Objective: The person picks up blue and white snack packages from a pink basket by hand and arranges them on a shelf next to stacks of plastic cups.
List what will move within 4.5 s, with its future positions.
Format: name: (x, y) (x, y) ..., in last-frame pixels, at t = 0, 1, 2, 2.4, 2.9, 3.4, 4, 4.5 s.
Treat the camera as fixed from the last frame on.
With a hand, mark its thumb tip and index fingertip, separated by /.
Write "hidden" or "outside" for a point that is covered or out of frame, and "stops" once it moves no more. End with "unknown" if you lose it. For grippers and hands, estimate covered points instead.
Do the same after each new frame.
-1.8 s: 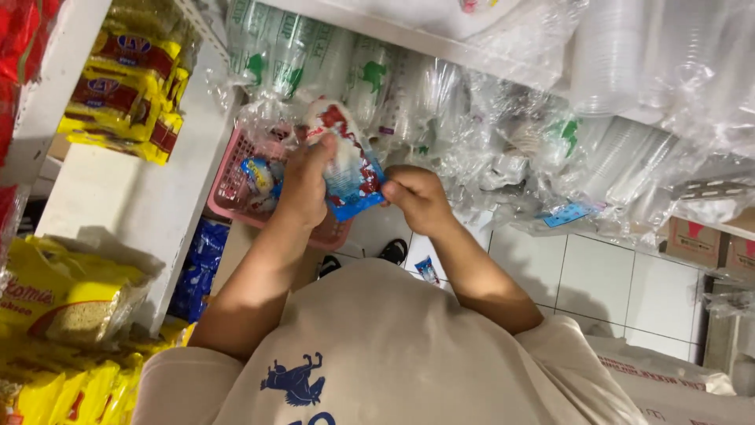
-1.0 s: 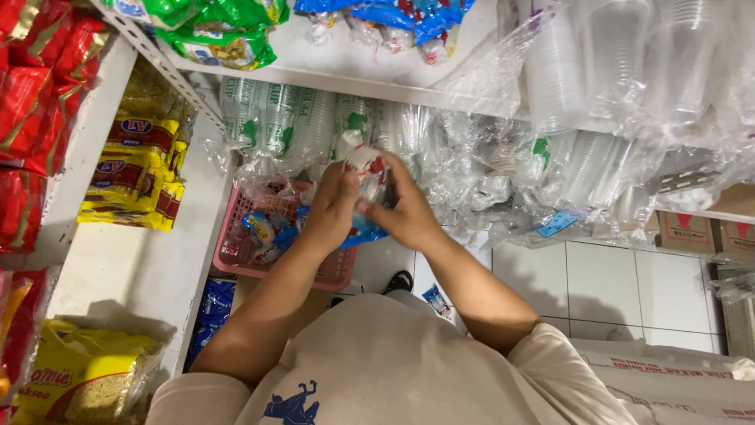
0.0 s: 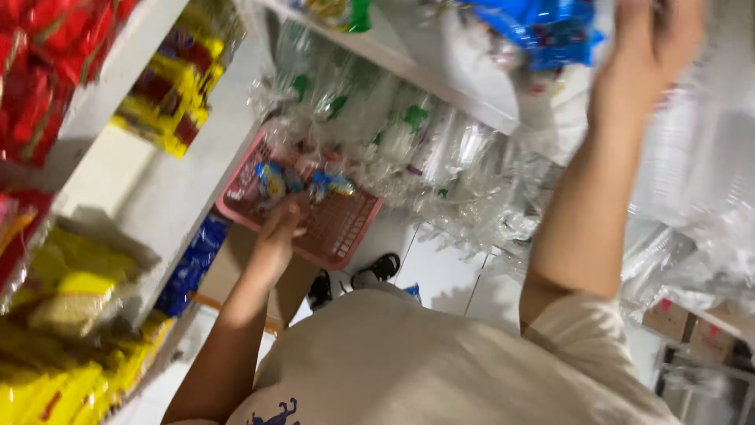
blue and white snack package: (334, 184) (347, 193) (341, 255) (355, 230) (346, 233) (345, 229) (343, 227) (343, 234)
left hand: (291, 207)/(303, 195) (280, 314)/(290, 311) (313, 226)/(340, 219) (343, 209)/(354, 197) (337, 209)/(343, 188) (323, 206)/(323, 183) (313, 200)/(316, 177) (326, 215)/(325, 190)
right hand: (636, 7)/outside (348, 201)/(364, 194) (342, 257)/(345, 219) (376, 296)/(390, 283) (368, 282)/(377, 281) (342, 278)/(341, 291) (375, 257)/(370, 261) (386, 267)/(383, 250)

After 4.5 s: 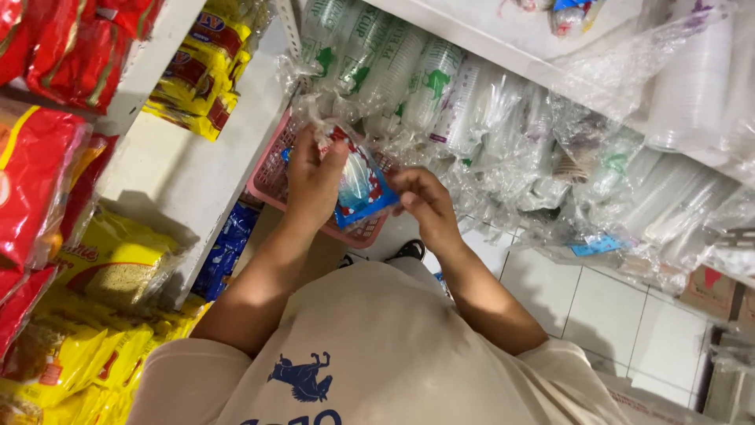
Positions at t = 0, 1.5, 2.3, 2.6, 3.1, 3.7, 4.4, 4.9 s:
blue and white snack package: hidden hidden (350, 179) (353, 191) (334, 225) (349, 195) (359, 197) (381, 162)
left hand: (339, 147)/(337, 128) (294, 147)/(300, 134) (287, 280)/(294, 275) (296, 281)/(301, 275) (302, 223)/(329, 217) (328, 179)/(326, 153) (323, 193)/(335, 141) (350, 154)/(380, 162)
right hand: (401, 198)/(396, 185) outside (348, 188)/(360, 178) (348, 192)/(351, 191) (343, 238)/(330, 212) (372, 245)/(368, 246) (404, 245)/(406, 243) (397, 228)/(401, 226)

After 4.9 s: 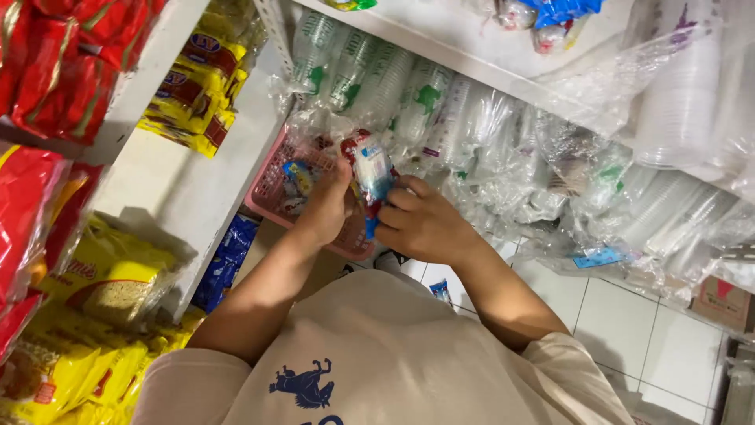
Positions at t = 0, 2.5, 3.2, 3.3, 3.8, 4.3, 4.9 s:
blue and white snack package: (300, 177) hidden (301, 175) (300, 173) (303, 166) (324, 218) (490, 242)
left hand: (343, 168)/(371, 174) (297, 152)/(309, 142) (255, 264)/(263, 261) (252, 274)/(261, 271) (257, 278)/(265, 274) (320, 228)/(319, 219) (428, 248)/(425, 258)
right hand: (386, 234)/(389, 232) (490, 104)/(467, 44) (318, 201)/(321, 183) (309, 195)/(319, 170) (314, 180)/(320, 175) (369, 204)/(349, 210) (513, 234)/(514, 205)

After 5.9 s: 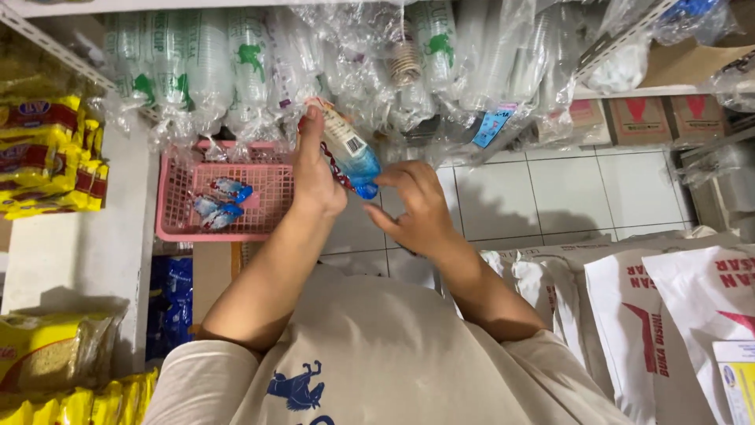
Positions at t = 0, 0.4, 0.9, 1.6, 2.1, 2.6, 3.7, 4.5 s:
blue and white snack package: (344, 149) (328, 157) (306, 161) (178, 41) outside hidden hidden hidden
blue and white snack package: (230, 190) (230, 190) (230, 190) (230, 190) hidden hidden (247, 198) (208, 211)
left hand: (308, 114)/(325, 110) (282, 113)/(304, 113) (265, 132)/(272, 117) (169, 59)/(159, 24) (107, 5)/outside (98, 73)/(113, 60) (222, 305)/(231, 301) (153, 207)/(146, 202)
right hand: (371, 206)/(380, 181) (355, 210)/(359, 207) (321, 213)/(325, 157) (196, 82)/(196, 3) outside unknown

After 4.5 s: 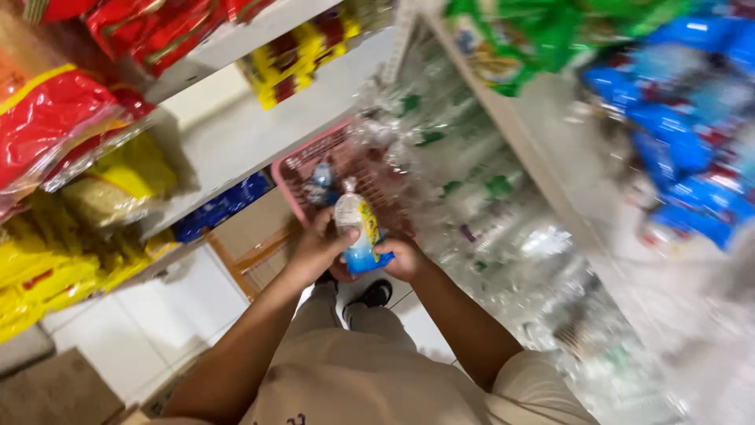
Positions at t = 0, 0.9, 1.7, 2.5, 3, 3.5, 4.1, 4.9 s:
blue and white snack package: (359, 231) (474, 212) (465, 218) (604, 185) (713, 27) hidden hidden hidden
blue and white snack package: (320, 195) (320, 195) (320, 195) (320, 195) (320, 195) (320, 195) (320, 195) (321, 212)
left hand: (355, 233)/(349, 209) (509, 233)/(513, 200) (509, 226)/(502, 185) (625, 247)/(649, 180) (522, 232)/(535, 180) (421, 211)/(432, 181) (268, 244)/(272, 235) (283, 272)/(286, 267)
right hand: (382, 245)/(357, 233) (497, 299)/(483, 290) (491, 305)/(549, 284) (649, 263)/(727, 218) outside outside (347, 244)/(341, 234) (321, 228)/(324, 218)

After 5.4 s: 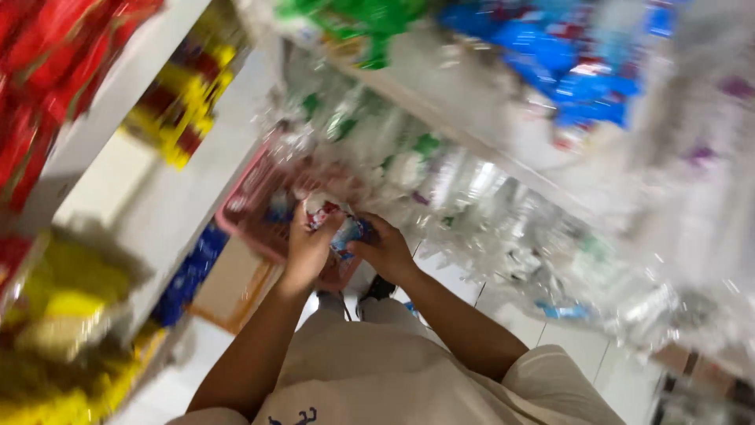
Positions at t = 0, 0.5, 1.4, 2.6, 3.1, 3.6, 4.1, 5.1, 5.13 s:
blue and white snack package: (334, 224) (482, 277) (549, 383) (702, 188) (720, 118) (693, 134) hidden hidden hidden
blue and white snack package: (280, 207) (280, 207) (280, 207) (280, 207) (280, 207) (280, 207) (280, 207) (312, 217) (311, 218)
left hand: (341, 213)/(333, 196) (487, 254)/(483, 230) (552, 343)/(545, 320) (541, 267)/(544, 226) (495, 217)/(498, 203) (488, 241)/(491, 228) (303, 246)/(310, 235) (276, 352)/(282, 344) (277, 348)/(283, 339)
right hand: (349, 249)/(349, 222) (482, 303)/(488, 300) (524, 403)/(509, 399) (700, 191)/(753, 139) (752, 106)/outside (731, 122)/(749, 95) (435, 273)/(415, 250) (303, 226)/(306, 213) (304, 228)/(306, 216)

